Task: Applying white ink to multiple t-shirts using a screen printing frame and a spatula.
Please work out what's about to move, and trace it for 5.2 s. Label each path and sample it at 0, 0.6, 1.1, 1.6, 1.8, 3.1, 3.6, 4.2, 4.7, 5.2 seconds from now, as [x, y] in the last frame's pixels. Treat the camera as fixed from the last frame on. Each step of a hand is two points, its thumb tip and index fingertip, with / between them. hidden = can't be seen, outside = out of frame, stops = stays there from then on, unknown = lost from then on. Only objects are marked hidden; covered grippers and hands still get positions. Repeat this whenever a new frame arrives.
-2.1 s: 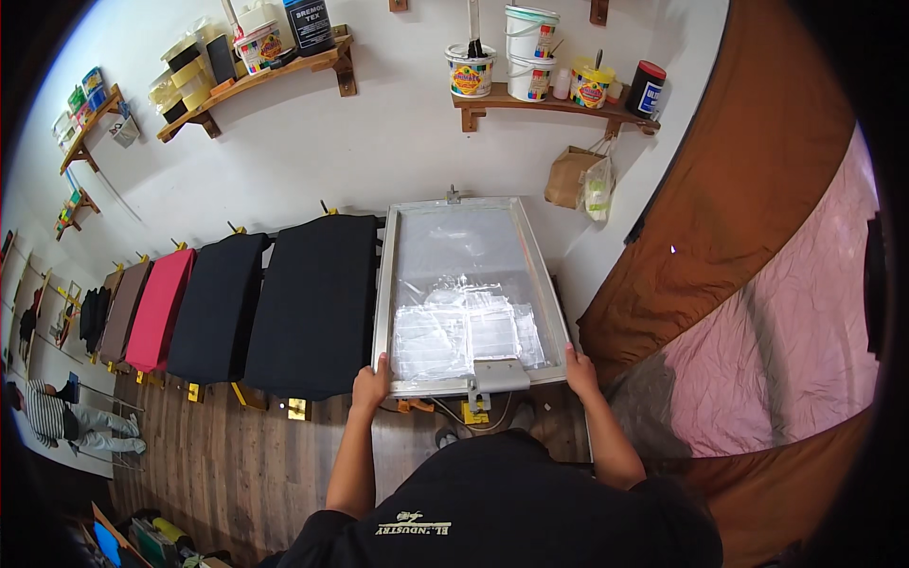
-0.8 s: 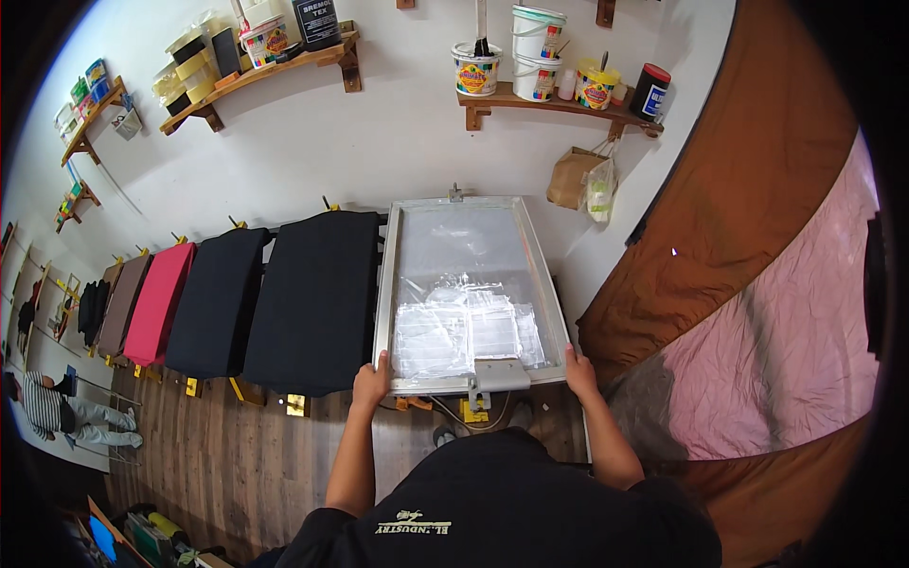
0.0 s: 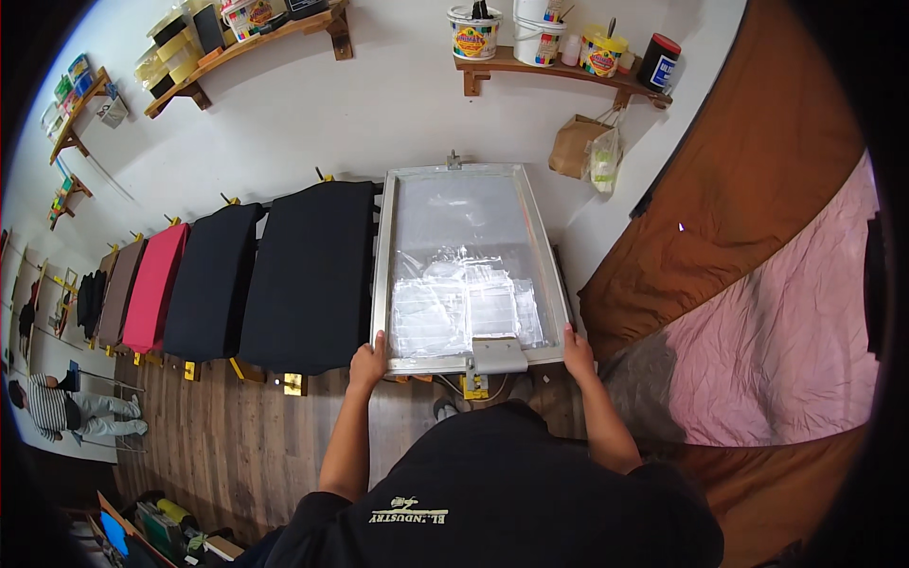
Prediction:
left hand: [381, 332]/[374, 355] [388, 350]/[370, 363] [446, 342]/[452, 345] [406, 309]/[453, 324] [407, 307]/[456, 321] [409, 320]/[507, 338] [420, 325]/[525, 352] [454, 324]/[560, 358] [441, 291]/[542, 318] [455, 318]/[483, 313]
right hand: [568, 324]/[566, 337] [561, 335]/[567, 343] [505, 384]/[500, 355] [506, 359]/[499, 343] [507, 357]/[499, 340] [472, 379]/[478, 349] [481, 398]/[464, 373] [516, 386]/[510, 364] [509, 346]/[488, 335] [529, 339]/[532, 333]

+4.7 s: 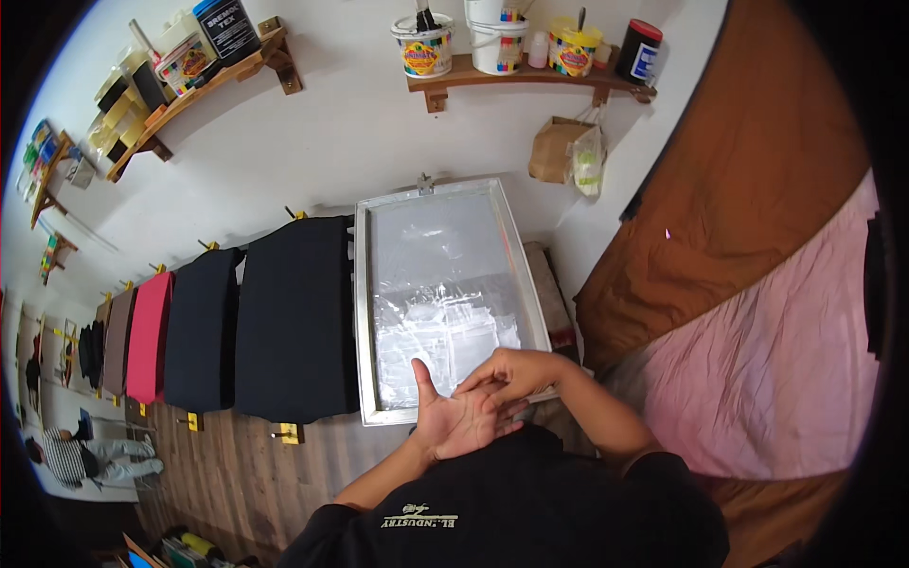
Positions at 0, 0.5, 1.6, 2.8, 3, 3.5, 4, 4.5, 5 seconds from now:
small metal-handled squeegee: [483, 401] [483, 401] [476, 363] [473, 339] [476, 359] [474, 344] [473, 348] [476, 362] [476, 354]
left hand: [409, 360]/[521, 373] [428, 385]/[459, 371] [470, 368]/[464, 363] [463, 347]/[462, 342] [465, 363]/[465, 358] [462, 350]/[462, 348] [464, 355]/[462, 352] [471, 365]/[463, 360] [469, 363]/[463, 355]
right hand: [486, 408]/[464, 396] [514, 381]/[517, 373] [487, 368]/[485, 359] [483, 347]/[481, 338] [487, 363]/[479, 354] [485, 350]/[479, 341] [486, 355]/[483, 347] [488, 368]/[483, 356] [488, 363]/[484, 352]

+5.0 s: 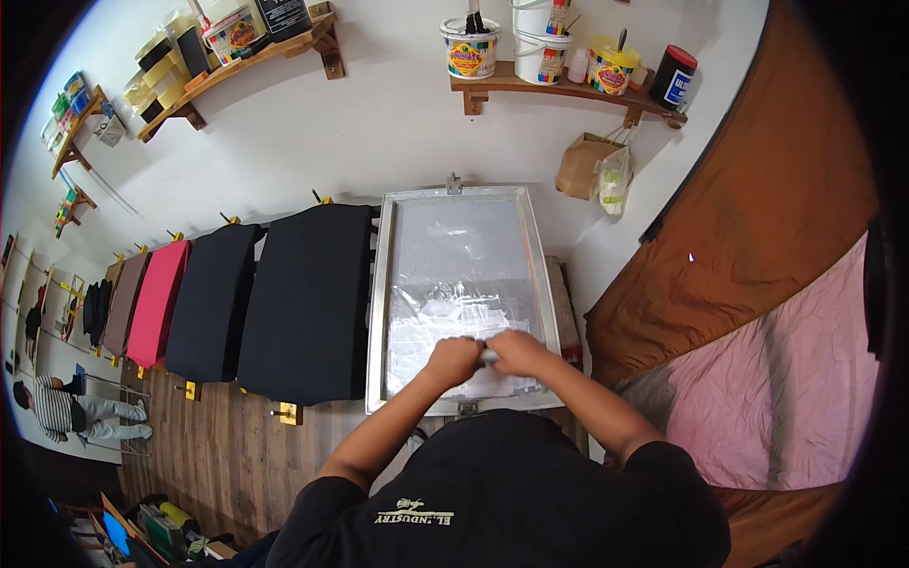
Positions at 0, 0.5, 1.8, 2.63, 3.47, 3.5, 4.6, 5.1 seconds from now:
small metal-handled squeegee: [487, 355] [484, 347] [485, 362] [485, 373] [486, 333] [486, 333] [484, 381] [489, 345]
left hand: [480, 363]/[475, 355] [478, 352]/[474, 346] [477, 369]/[472, 363] [476, 380]/[472, 375] [481, 341]/[476, 336] [481, 342]/[476, 336] [473, 382]/[473, 378] [478, 351]/[475, 347]
right hand: [498, 365]/[495, 354] [495, 353]/[492, 342] [495, 369]/[494, 359] [496, 382]/[496, 372] [496, 341]/[495, 331] [496, 341]/[495, 331] [496, 386]/[492, 373] [498, 353]/[496, 342]

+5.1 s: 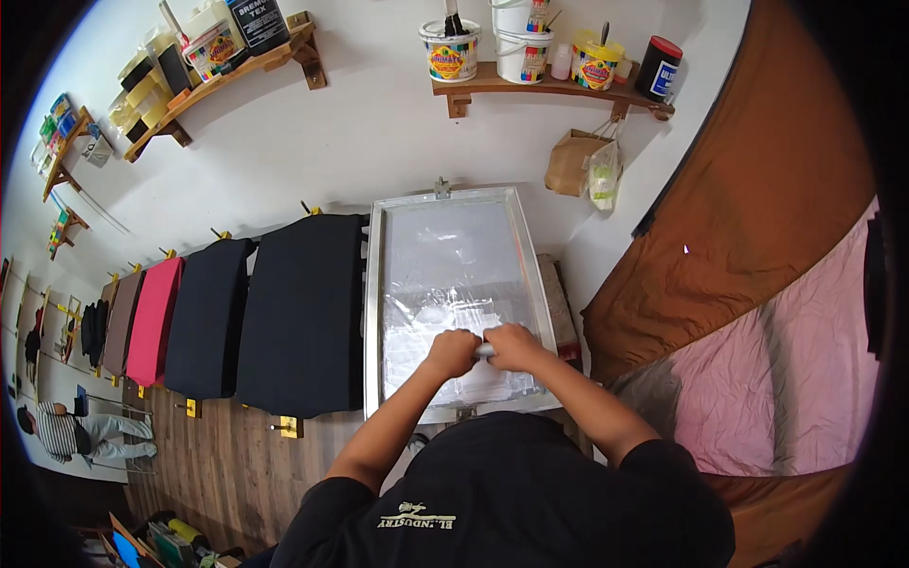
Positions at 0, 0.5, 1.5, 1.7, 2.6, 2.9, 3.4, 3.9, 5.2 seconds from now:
small metal-handled squeegee: [484, 349] [480, 353] [483, 360] [486, 379] [482, 341] [480, 336] [484, 372] [489, 395] [487, 405]
left hand: [474, 356]/[471, 353] [473, 364]/[471, 357] [476, 369]/[471, 363] [480, 389]/[473, 381] [476, 353]/[471, 346] [474, 349]/[468, 339] [479, 385]/[470, 376] [479, 401]/[478, 389] [367, 400]/[377, 412]
right hand: [494, 357]/[492, 346] [491, 365]/[490, 353] [491, 366]/[493, 355] [492, 387]/[495, 374] [492, 350]/[490, 338] [488, 344]/[489, 332] [492, 380]/[494, 368] [497, 402]/[495, 386] [549, 367]/[552, 380]

